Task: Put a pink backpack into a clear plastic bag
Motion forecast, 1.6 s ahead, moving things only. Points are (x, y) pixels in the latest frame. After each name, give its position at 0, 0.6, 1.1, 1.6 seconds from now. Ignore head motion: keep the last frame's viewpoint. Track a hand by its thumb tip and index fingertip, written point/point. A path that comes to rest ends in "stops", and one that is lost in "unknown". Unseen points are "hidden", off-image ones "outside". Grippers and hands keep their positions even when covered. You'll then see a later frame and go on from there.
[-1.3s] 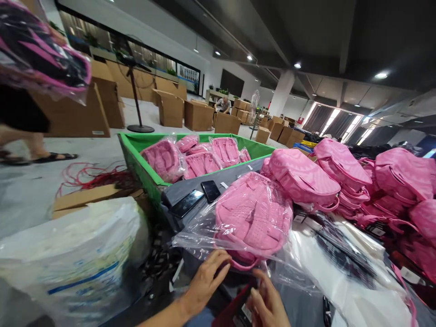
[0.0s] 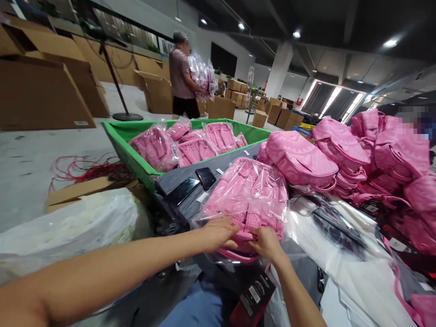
left hand: (235, 240)/(234, 234) (227, 247)/(240, 229) (242, 246)/(248, 232) (254, 251)/(258, 237)
right hand: (248, 241)/(251, 242) (249, 246)/(252, 239) (267, 247)/(268, 239) (258, 256)/(260, 243)

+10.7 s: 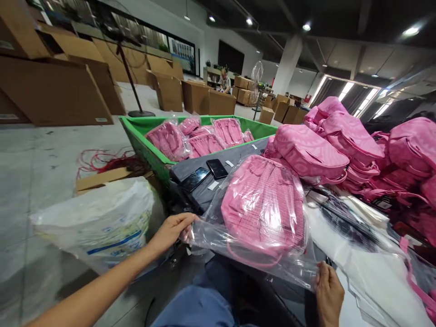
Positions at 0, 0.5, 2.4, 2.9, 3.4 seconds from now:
clear plastic bag: (259, 221) (260, 221) (259, 211) (255, 211) (262, 215)
strip of clear tape: hidden hidden hidden outside (338, 310)
left hand: (197, 215)/(197, 222) (257, 257)/(251, 242) (256, 238)/(250, 238) (254, 244)/(248, 242) (258, 242)/(250, 238)

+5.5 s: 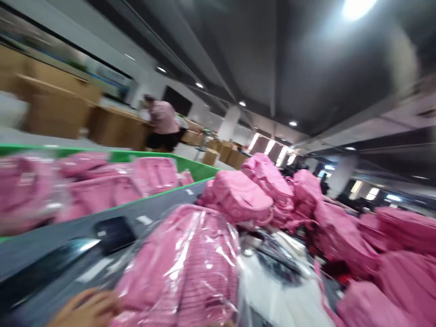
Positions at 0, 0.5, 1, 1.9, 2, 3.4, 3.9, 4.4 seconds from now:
pink backpack: hidden hidden (190, 272) (189, 284) (188, 282) hidden hidden (179, 283)
clear plastic bag: hidden hidden (185, 288) (182, 301) (181, 300) hidden hidden (169, 303)

